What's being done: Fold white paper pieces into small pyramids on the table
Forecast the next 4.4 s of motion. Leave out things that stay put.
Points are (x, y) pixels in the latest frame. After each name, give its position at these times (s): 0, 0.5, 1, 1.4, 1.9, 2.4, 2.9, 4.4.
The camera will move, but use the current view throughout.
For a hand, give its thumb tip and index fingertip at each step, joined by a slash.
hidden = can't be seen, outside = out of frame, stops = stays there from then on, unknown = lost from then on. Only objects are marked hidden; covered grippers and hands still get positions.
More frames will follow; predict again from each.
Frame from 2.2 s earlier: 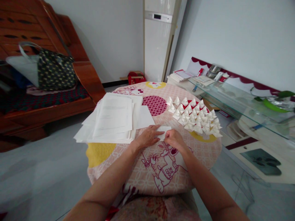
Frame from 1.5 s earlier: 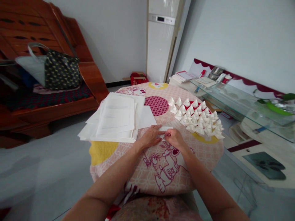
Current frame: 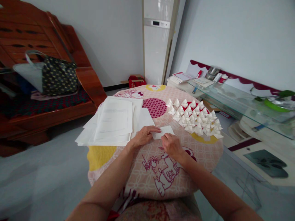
left hand: (150, 136)/(161, 133) (157, 135)/(162, 132) (157, 142)/(161, 144) (158, 135)/(159, 136) (156, 132)/(157, 125) (156, 132)/(155, 125) (156, 132)/(155, 125) (162, 138)/(164, 134)
right hand: (164, 140)/(162, 141) (173, 135)/(170, 135) (169, 144)/(169, 146) (169, 138)/(168, 139) (169, 136)/(169, 131) (169, 136)/(167, 135) (169, 136)/(167, 136) (167, 139)/(169, 135)

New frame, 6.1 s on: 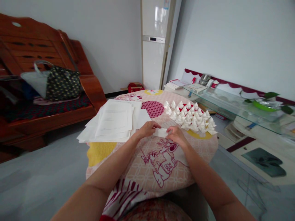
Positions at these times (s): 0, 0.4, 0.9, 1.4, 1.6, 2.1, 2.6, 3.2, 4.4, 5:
small folded white paper: (160, 133) (162, 132) (162, 133) (162, 134) (162, 133) (160, 134) (160, 134) (158, 127) (166, 129) (164, 134)
left hand: (154, 130)/(161, 129) (161, 135)/(163, 127) (160, 136)/(163, 127) (160, 135)/(163, 127) (161, 133)/(165, 126) (160, 129)/(162, 130) (162, 128)/(162, 129) (158, 121)/(157, 120) (159, 131)/(164, 133) (155, 136)/(159, 138)

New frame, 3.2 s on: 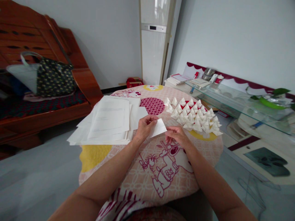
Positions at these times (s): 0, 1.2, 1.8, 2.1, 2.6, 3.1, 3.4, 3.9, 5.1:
small folded white paper: (158, 128) (166, 129) (164, 135) (166, 135) (163, 134) stops
left hand: (158, 121)/(157, 120) (159, 132)/(164, 134) (155, 137)/(159, 139) (157, 140)/(165, 142) (156, 140)/(161, 143) (156, 141)/(159, 142) (157, 136)/(157, 139) (158, 132)/(155, 134) (156, 132)/(156, 134)
right hand: (165, 133)/(164, 134) (171, 127)/(170, 124) (173, 133)/(170, 131) (173, 133)/(170, 132) (166, 137)/(162, 138) (162, 140)/(160, 144) (163, 142)/(161, 145) stops

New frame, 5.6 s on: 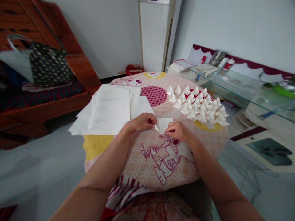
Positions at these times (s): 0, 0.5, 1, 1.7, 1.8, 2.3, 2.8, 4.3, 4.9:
left hand: (153, 128)/(154, 127) (155, 126)/(155, 125) (157, 123)/(156, 125) (157, 123)/(157, 124) (157, 122)/(157, 124) (157, 123)/(157, 124) (157, 123)/(158, 123) (155, 126)/(161, 126) (155, 126)/(161, 126)
right hand: (168, 133)/(164, 136) (168, 135)/(167, 139) (168, 135)/(170, 140) (167, 135)/(168, 139) (167, 135)/(168, 139) (167, 136)/(168, 141) (167, 135)/(169, 140) (166, 132)/(164, 136) (166, 132)/(163, 136)

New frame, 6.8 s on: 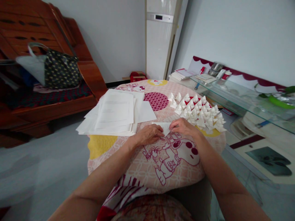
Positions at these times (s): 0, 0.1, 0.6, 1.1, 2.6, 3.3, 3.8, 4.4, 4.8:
right hand: (172, 130)/(170, 132) (170, 129)/(170, 131) (166, 128)/(165, 129) (165, 127)/(164, 128) (169, 124)/(168, 125) (172, 129)/(171, 128) (175, 121)/(171, 120) (175, 123)/(170, 124) (176, 122)/(169, 123)

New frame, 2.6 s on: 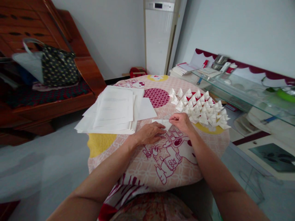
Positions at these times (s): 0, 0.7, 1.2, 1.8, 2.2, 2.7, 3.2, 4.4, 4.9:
small folded white paper: (164, 125) (165, 125) (165, 124) (165, 124) (166, 124) (164, 124) (165, 124) (164, 116) (166, 121)
left hand: (160, 138)/(165, 135) (161, 138)/(165, 135) (160, 137)/(165, 135) (161, 137)/(166, 135) (161, 137)/(165, 135) (162, 137)/(166, 137) (162, 134)/(165, 134) (162, 116)/(159, 113) (165, 116)/(161, 119)
right hand: (170, 121)/(169, 122) (173, 126)/(172, 125) (176, 118)/(172, 117) (176, 120)/(171, 121) (177, 119)/(170, 120) (166, 124)/(164, 121) (166, 125)/(163, 120) (167, 120)/(166, 113) (165, 124)/(165, 120)

